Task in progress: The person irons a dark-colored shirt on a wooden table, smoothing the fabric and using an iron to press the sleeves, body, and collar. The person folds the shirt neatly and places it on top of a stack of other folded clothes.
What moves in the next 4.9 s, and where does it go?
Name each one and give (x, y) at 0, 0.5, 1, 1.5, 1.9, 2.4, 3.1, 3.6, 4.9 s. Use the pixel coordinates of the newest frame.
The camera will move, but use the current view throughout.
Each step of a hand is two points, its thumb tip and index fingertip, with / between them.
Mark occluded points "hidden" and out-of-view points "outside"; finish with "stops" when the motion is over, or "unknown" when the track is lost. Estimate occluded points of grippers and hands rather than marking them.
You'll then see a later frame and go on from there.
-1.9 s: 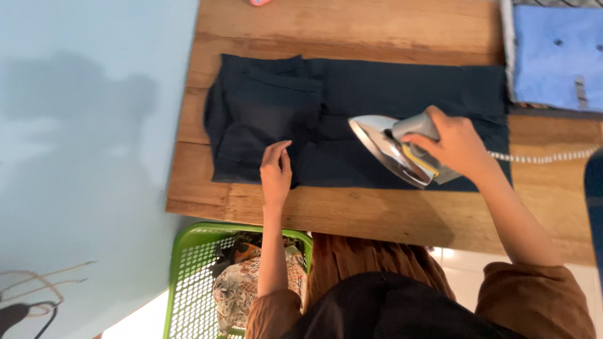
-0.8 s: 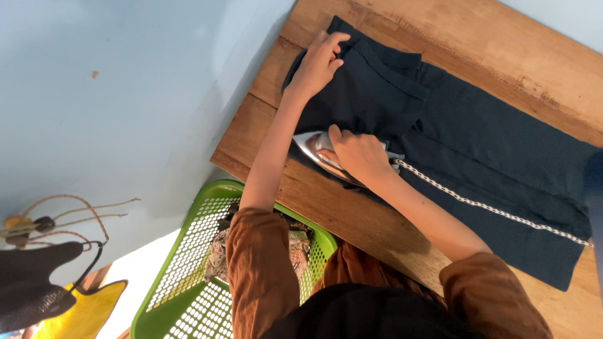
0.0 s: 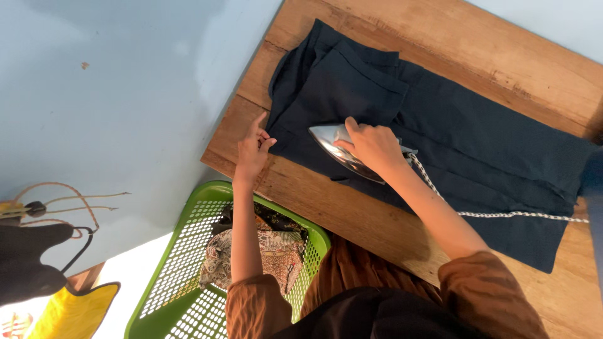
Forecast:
gray and silver clothes iron: (358, 151) (393, 132) (345, 121) (366, 122) (372, 99) (400, 107) (558, 126) stops
left hand: (275, 141)/(264, 112) (276, 117)/(269, 95) (286, 118)/(278, 115) (289, 117)/(278, 108) (289, 116)/(280, 107) (288, 118)/(279, 108) (282, 119)/(277, 108) (301, 103)/(298, 84) (292, 99)/(290, 102)
right hand: (335, 145)/(353, 123) (372, 131)/(398, 111) (321, 116)/(342, 98) (344, 111)/(364, 89) (354, 84)/(378, 67) (381, 89)/(408, 74) (576, 143)/outside (582, 160)/outside (340, 179)/(331, 173)

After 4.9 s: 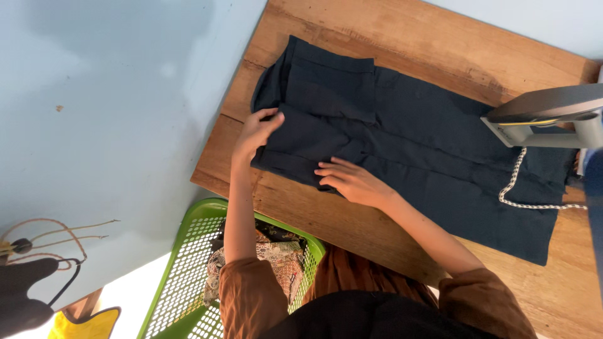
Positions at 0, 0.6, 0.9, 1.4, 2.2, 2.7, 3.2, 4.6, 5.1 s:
left hand: (279, 112)/(278, 115) (284, 120)/(275, 71) (282, 134)/(261, 78) (300, 76)/(281, 58) (304, 67)/(292, 30) (284, 108)/(285, 92) (318, 123)/(311, 100) (278, 114)/(266, 75) (287, 110)/(285, 81)
right hand: (333, 188)/(323, 183) (338, 140)/(346, 129) (324, 185)/(323, 165) (366, 99)/(387, 82) (345, 124)/(343, 96) (354, 123)/(335, 110) (370, 139)/(359, 121) (340, 131)/(352, 118) (345, 138)/(354, 117)

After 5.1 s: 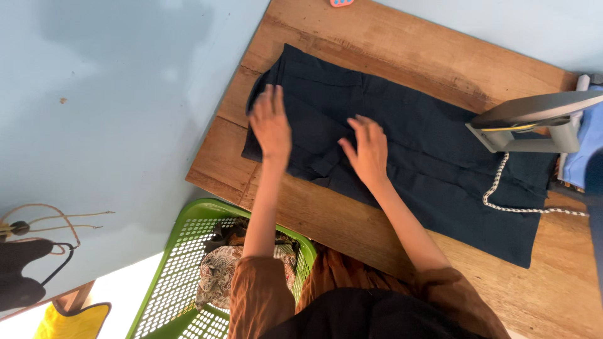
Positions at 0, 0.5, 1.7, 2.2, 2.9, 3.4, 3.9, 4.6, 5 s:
gray and silver clothes iron: (529, 123) (529, 123) (319, 132) (320, 121) (377, 147) (542, 192) (460, 201) (408, 190) (408, 190)
left hand: (285, 115)/(284, 87) (324, 132)/(320, 109) (265, 130)/(258, 111) (264, 130)/(258, 112) (261, 130)/(267, 114) (396, 172)/(393, 163) (378, 148)/(381, 139) (376, 171)/(390, 156) (405, 186)/(416, 175)
right hand: (340, 142)/(349, 122) (538, 166)/(589, 173) (299, 123)/(312, 99) (298, 115)/(314, 93) (357, 136)/(377, 114) (549, 185)/(582, 190) (453, 197)/(481, 187) (434, 205)/(443, 206) (497, 214)/(508, 204)

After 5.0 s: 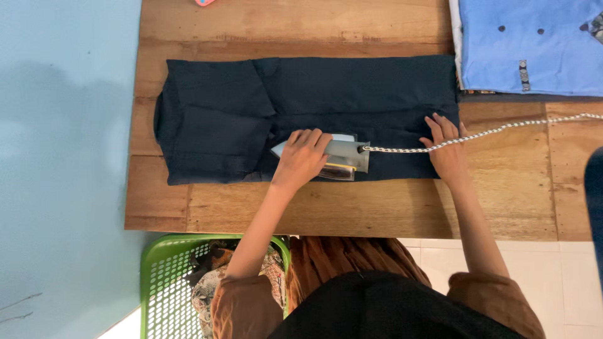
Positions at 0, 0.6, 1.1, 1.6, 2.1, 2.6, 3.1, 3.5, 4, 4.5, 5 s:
gray and silver clothes iron: (328, 154) (329, 154) (329, 154) (397, 150) (423, 154) (467, 160) (580, 145) (578, 157) (549, 158) stops
left hand: (323, 152)/(326, 138) (316, 151)/(329, 133) (269, 138)/(258, 117) (270, 137)/(257, 116) (341, 144)/(335, 118) (348, 142)/(343, 117) (345, 142)/(343, 116) (348, 145)/(345, 121) (373, 177)/(386, 153) (404, 67)/(414, 57) (443, 85)/(458, 70)
right hand: (422, 140)/(427, 127) (401, 181)/(402, 164) (302, 155)/(328, 141) (373, 145)/(401, 132) (403, 143)/(434, 136) (450, 147)/(484, 140) outside outside/(599, 176) (442, 125)/(463, 117) (437, 162)/(469, 157) (453, 164)/(459, 166)

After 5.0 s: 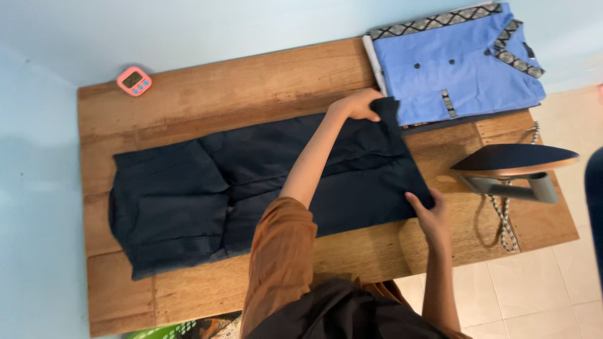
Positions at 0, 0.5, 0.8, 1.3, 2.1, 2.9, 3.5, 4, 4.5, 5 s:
dark navy shirt: (269, 186) (215, 203) (213, 209) (207, 205) (300, 177) (315, 179) (315, 180) (314, 178) (307, 175) (307, 175)
left hand: (378, 121)/(387, 105) (221, 127)/(235, 119) (125, 176)/(144, 166) (140, 171)/(136, 157) (240, 194)/(207, 182) (251, 221)/(243, 209) (268, 173)/(277, 170) (286, 165)/(282, 149) (259, 153)/(238, 139) (368, 177)/(368, 160)
right hand: (407, 193)/(414, 192) (275, 230)/(280, 214) (154, 261)/(152, 249) (140, 282)/(133, 258) (356, 164)/(352, 150) (346, 193)/(343, 174) (297, 203)/(293, 180) (297, 153)/(291, 144) (347, 139)/(355, 119) (527, 194)/(534, 182)

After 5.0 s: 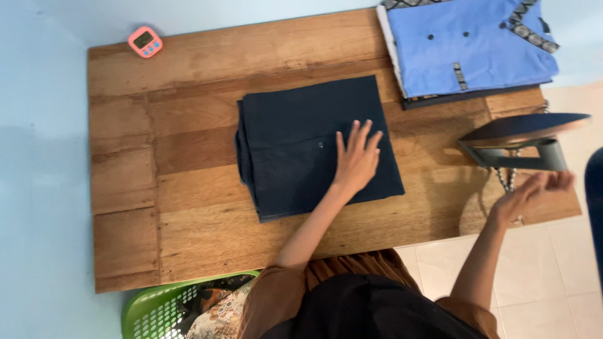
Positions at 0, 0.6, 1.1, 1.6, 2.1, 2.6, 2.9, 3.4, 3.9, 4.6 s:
gray and silver clothes iron: (518, 141) (489, 125) (344, 170) (362, 172) (377, 170) (358, 169) (353, 171) (325, 181) (305, 189) (332, 134)
left hand: (377, 151)/(379, 133) (286, 156)/(289, 142) (273, 169)/(269, 151) (274, 169)/(272, 152) (276, 169)/(273, 151) (273, 168)/(270, 151) (265, 173)/(262, 157) (262, 178)/(260, 163) (253, 177)/(252, 163) (250, 152)/(250, 138)
right hand: (542, 174)/(551, 163) (523, 113)/(526, 110) (315, 175)/(336, 159) (337, 185)/(357, 166) (352, 183)/(371, 165) (342, 190)/(353, 161) (334, 183)/(350, 160) (305, 198)/(314, 171) (283, 208)/(293, 181) (307, 141)/(328, 118)

